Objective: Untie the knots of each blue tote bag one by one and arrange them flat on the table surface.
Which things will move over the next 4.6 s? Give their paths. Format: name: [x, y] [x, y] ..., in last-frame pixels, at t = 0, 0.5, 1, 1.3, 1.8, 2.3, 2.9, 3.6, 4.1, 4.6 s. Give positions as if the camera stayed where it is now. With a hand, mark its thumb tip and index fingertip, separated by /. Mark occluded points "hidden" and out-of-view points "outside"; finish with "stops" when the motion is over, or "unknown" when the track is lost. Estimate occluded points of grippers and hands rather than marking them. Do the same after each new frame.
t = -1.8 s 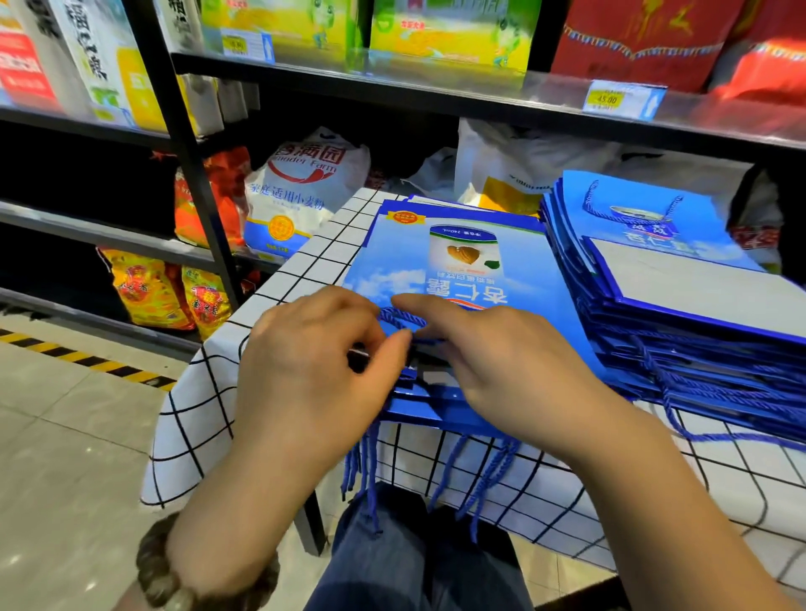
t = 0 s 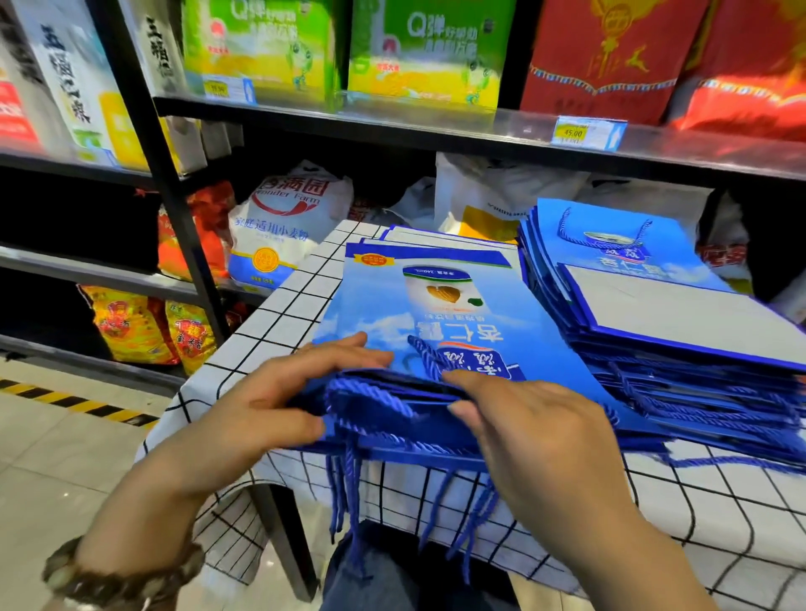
blue paper tote bag with rope handles: [447, 325] [471, 208] [504, 44] [674, 181] [626, 292] [627, 294] [628, 286] [639, 275] stops
blue paper tote bag with rope handles: hidden [421, 309] [421, 309] [421, 309] [421, 309] [421, 309] [421, 309] [421, 309] [421, 309] [435, 332]

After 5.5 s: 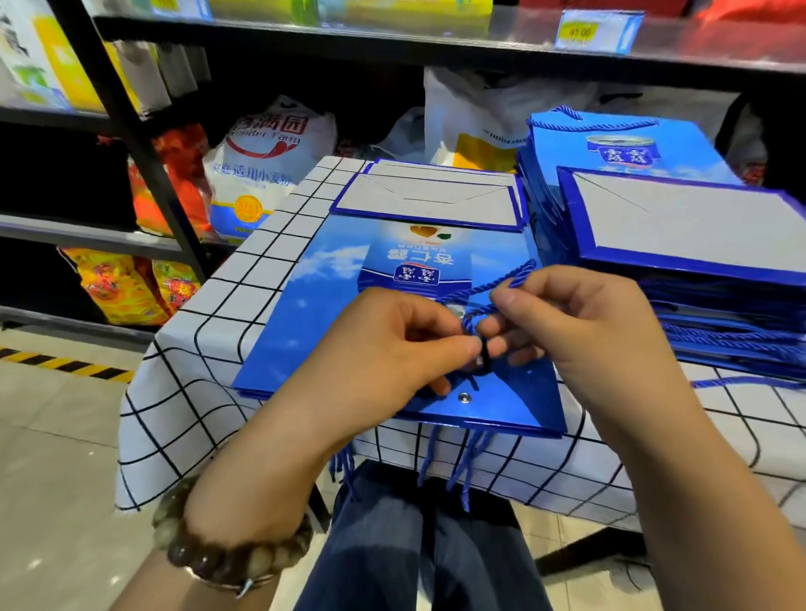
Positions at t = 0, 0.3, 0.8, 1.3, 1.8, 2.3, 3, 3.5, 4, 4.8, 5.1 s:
blue paper tote bag with rope handles: [418, 265] [420, 266] [414, 264] [417, 265] [418, 261] [420, 254] [422, 257] [414, 197] [418, 173] [440, 248] [439, 247]
left hand: [481, 338]/[481, 357] [486, 353]/[477, 322] [466, 345]/[470, 276] [427, 405]/[433, 344] [431, 338]/[412, 343] [461, 365]/[458, 378] [479, 415]/[454, 365] [436, 195]/[439, 205] [283, 263]/[329, 271] [562, 424]/[570, 398] [527, 424]/[523, 445]
right hand: [488, 288]/[496, 314] [492, 295]/[498, 321] [462, 349]/[456, 335] [486, 361]/[469, 366] [486, 368]/[445, 336] [506, 353]/[471, 312] [495, 327]/[498, 340] [468, 298]/[480, 253] [415, 353]/[402, 236] [561, 361]/[549, 300] [590, 298]/[593, 237]

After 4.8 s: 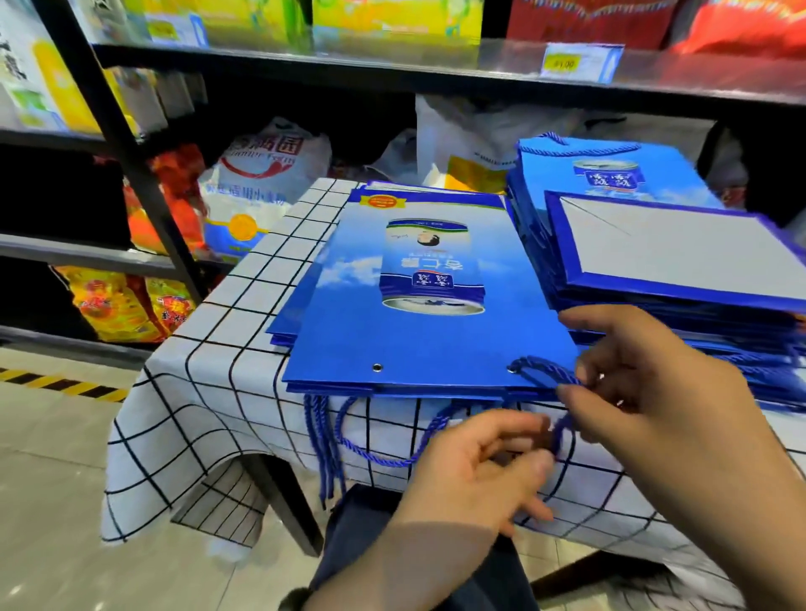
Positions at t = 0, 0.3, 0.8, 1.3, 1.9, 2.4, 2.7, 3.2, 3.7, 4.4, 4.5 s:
blue paper tote bag with rope handles: [432, 271] [432, 269] [417, 271] [411, 271] [404, 277] [401, 278] [407, 277] [408, 277] [415, 272] [423, 272] [422, 271]
left hand: [551, 451]/[558, 426] [516, 453]/[512, 475] [360, 243]/[363, 286] [381, 220]/[386, 233] [377, 384]/[365, 343] [357, 358]/[352, 350] [358, 356]/[352, 355] [342, 310]/[329, 336] [374, 340]/[358, 360] [380, 366]/[373, 359] [398, 377]/[375, 359]
right hand: [549, 389]/[534, 331] [575, 327]/[575, 270] [469, 295]/[478, 308] [379, 329]/[376, 304] [376, 326]/[393, 336] [366, 315]/[375, 338] [373, 322]/[382, 342] [397, 351]/[378, 356] [372, 333]/[376, 352] [383, 336]/[389, 341] [400, 318]/[408, 326]

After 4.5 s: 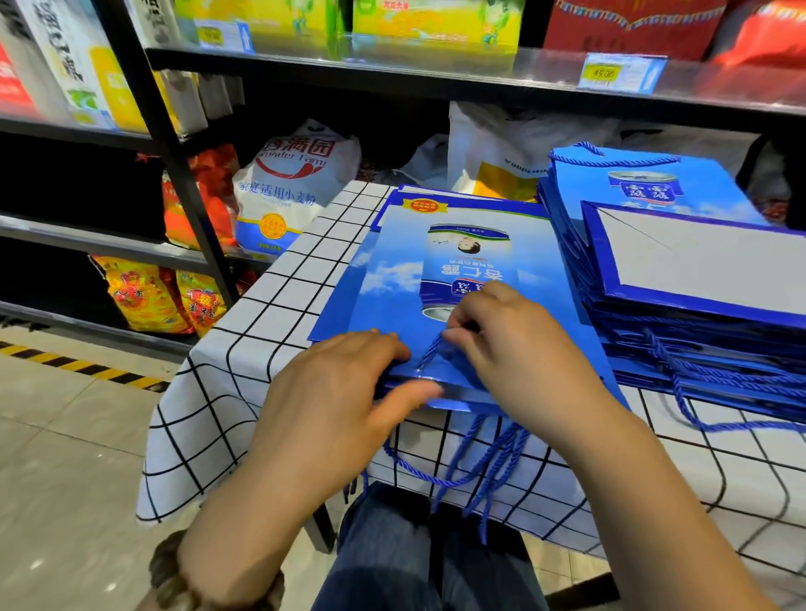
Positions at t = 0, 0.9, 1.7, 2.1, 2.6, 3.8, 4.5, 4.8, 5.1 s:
blue paper tote bag with rope handles: [470, 277] [488, 256] [754, 5] [695, 230] [688, 240] stops
blue paper tote bag with rope handles: hidden [449, 256] [449, 256] [449, 256] [449, 256] [449, 256] [449, 256] [440, 304] [441, 305]
left hand: [437, 380]/[411, 361] [416, 284]/[411, 241] outside [643, 161]/[605, 141] [673, 220]/[635, 211] [491, 377]/[462, 295] [438, 425]/[425, 393] [507, 424]/[481, 414] [510, 402]/[511, 434]
right hand: [437, 322]/[444, 330] [613, 273]/[687, 190] outside [735, 175]/[783, 174] [685, 214]/[684, 224] [480, 392]/[472, 360] [556, 451]/[538, 415] [531, 311]/[525, 285] [488, 300]/[489, 281]

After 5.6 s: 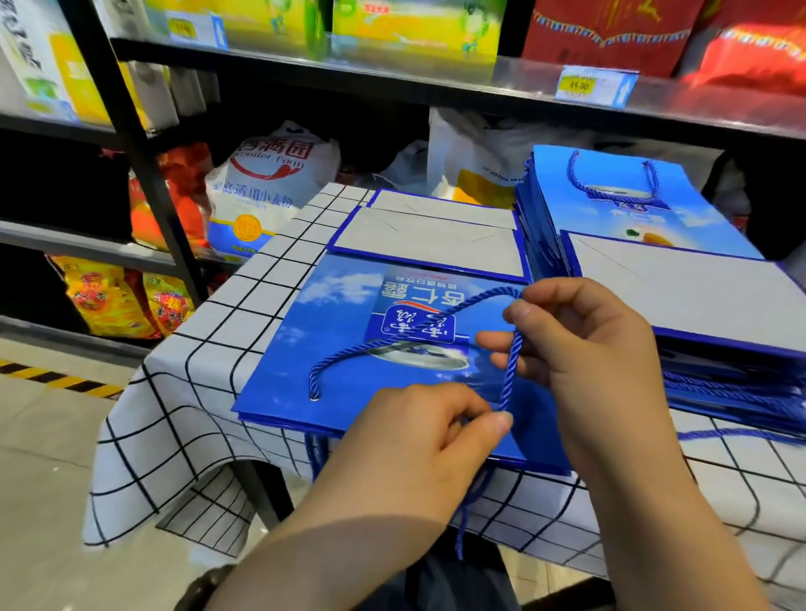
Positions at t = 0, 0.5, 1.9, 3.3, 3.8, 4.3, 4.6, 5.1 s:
blue paper tote bag with rope handles: [419, 309] [419, 305] [416, 304] [419, 298] [417, 297] [388, 119] [421, 229] [433, 282]
left hand: [520, 396]/[496, 438] [487, 357]/[483, 409] [425, 361]/[420, 361] [457, 421]/[427, 437] [492, 410]/[461, 395] unknown
right hand: [506, 302]/[515, 296] [572, 343]/[523, 306] [522, 396]/[472, 400] [493, 381]/[491, 392] [523, 354]/[515, 337] [306, 324]/[376, 179] [438, 392]/[437, 315] [537, 418]/[557, 383]

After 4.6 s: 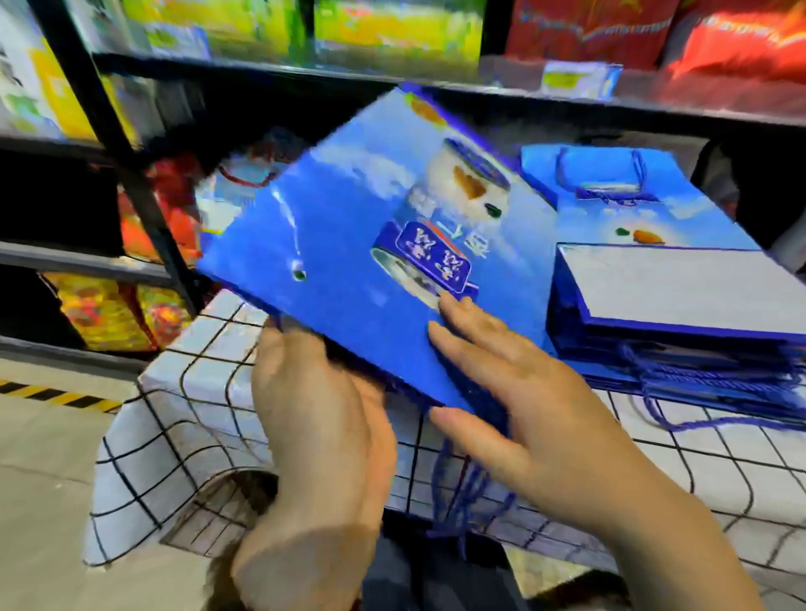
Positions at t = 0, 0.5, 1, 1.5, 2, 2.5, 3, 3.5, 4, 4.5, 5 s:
blue paper tote bag with rope handles: [409, 233] [426, 286] [424, 285] [431, 288] [430, 290] [423, 289] [418, 288] [415, 288] [424, 289] [426, 286] [432, 286]
right hand: [429, 399]/[426, 321] [530, 418]/[548, 382] [579, 342]/[583, 303] [577, 284]/[590, 283] [357, 342]/[365, 310] [378, 340]/[373, 338] [359, 336]/[363, 342] [371, 365]/[348, 359] [363, 335]/[355, 342] [375, 342]/[343, 314] [361, 335]/[368, 332]

